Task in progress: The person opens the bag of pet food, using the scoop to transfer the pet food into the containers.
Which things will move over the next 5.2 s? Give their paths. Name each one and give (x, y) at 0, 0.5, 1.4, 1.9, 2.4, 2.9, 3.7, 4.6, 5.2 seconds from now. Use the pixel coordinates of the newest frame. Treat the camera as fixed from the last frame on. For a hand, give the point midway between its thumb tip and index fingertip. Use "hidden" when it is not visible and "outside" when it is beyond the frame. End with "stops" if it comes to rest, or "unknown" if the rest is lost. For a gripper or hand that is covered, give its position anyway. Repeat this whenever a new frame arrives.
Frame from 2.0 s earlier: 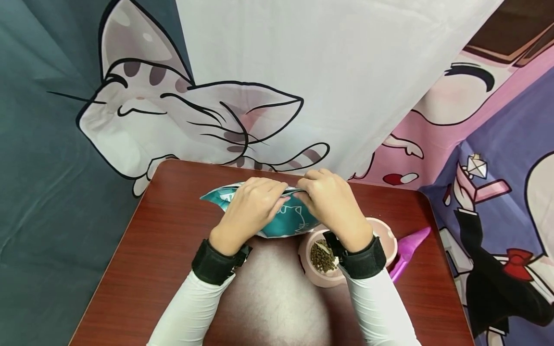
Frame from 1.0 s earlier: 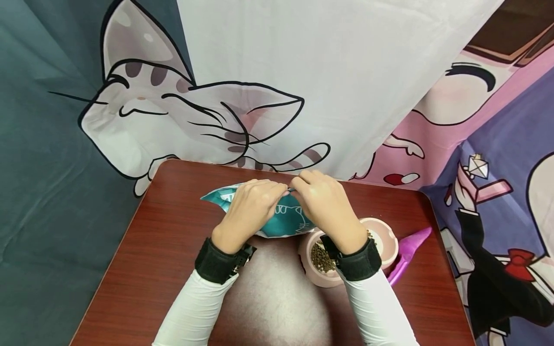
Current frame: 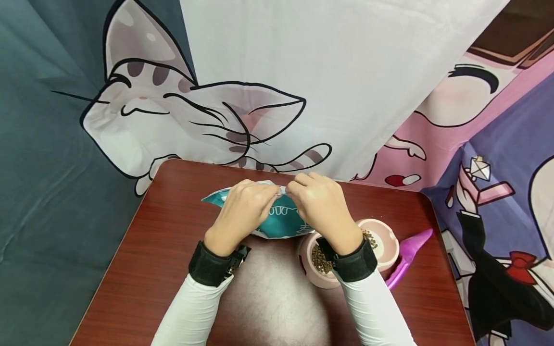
left hand: (271, 195) (262, 195) (256, 191) (251, 191) (247, 192) (241, 191) (233, 189) (230, 188) (236, 190)
right hand: (283, 190) (282, 191) (275, 190) (273, 189) (271, 189) (265, 190) (252, 188) (260, 192) (247, 188)

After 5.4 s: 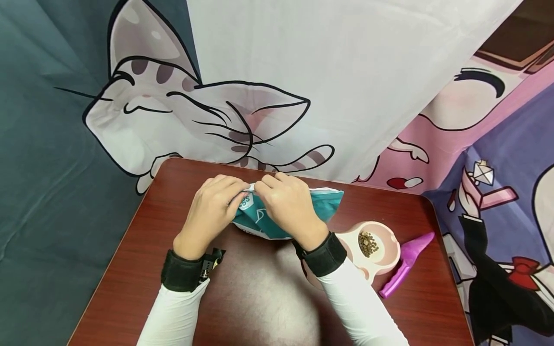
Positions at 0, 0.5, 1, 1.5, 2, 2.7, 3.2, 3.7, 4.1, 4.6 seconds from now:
left hand: (242, 190) (242, 189) (246, 191) (249, 189) (250, 191) (255, 192) (256, 191) (269, 193) (277, 192) (289, 195)
right hand: (253, 188) (258, 189) (256, 189) (255, 188) (254, 188) (267, 192) (275, 196) (280, 196) (294, 195) (301, 195)

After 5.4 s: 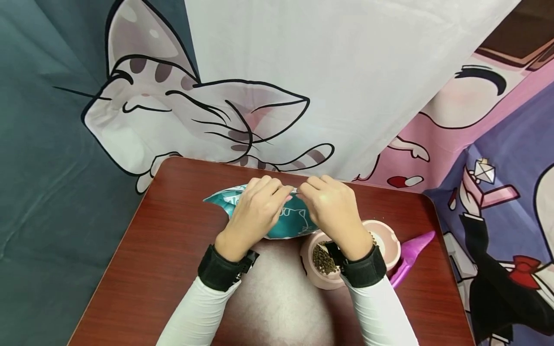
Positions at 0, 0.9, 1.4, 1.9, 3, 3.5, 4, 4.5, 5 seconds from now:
left hand: (285, 194) (273, 194) (266, 192) (262, 194) (232, 192) (228, 188) (230, 187) (237, 184) (238, 187)
right hand: (293, 192) (283, 191) (285, 192) (278, 191) (263, 196) (250, 191) (249, 185) stops

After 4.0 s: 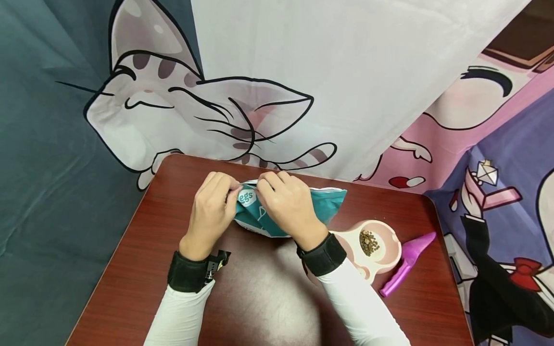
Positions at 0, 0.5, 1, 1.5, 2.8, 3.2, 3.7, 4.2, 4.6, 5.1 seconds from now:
left hand: (233, 185) (240, 183) (242, 185) (243, 186) (252, 190) (255, 191) (258, 191) (264, 189) (263, 189) (274, 194)
right hand: (253, 183) (251, 183) (253, 185) (250, 187) (266, 192) (275, 194) (276, 192) (277, 190) (286, 193) (286, 194)

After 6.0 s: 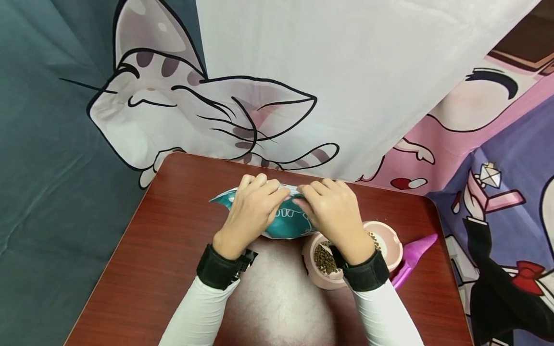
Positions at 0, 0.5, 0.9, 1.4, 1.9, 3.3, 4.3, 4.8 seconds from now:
teal pet food bag: (279, 210) (279, 210) (279, 210) (279, 209) (281, 203) (290, 195) stops
left hand: (282, 196) (281, 194) (279, 194) (264, 193) (256, 176) (287, 167) (283, 170) (281, 168)
right hand: (292, 193) (301, 194) (300, 192) (301, 191) (306, 175) (304, 167) (299, 168) (295, 166)

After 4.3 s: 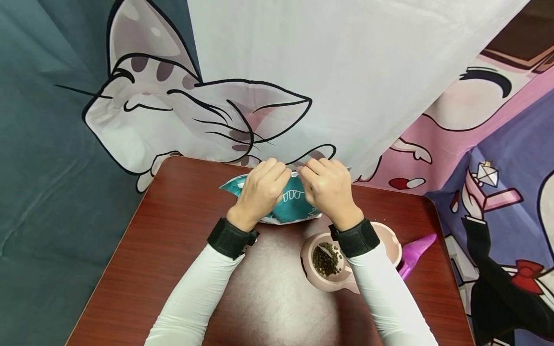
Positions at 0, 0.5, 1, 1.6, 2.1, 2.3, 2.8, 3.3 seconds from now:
left hand: (278, 172) (277, 170) (270, 172) (264, 172) (258, 173) (255, 171) stops
right hand: (294, 169) (290, 168) (285, 169) (284, 170) (280, 169) (282, 170) (283, 170) (287, 171)

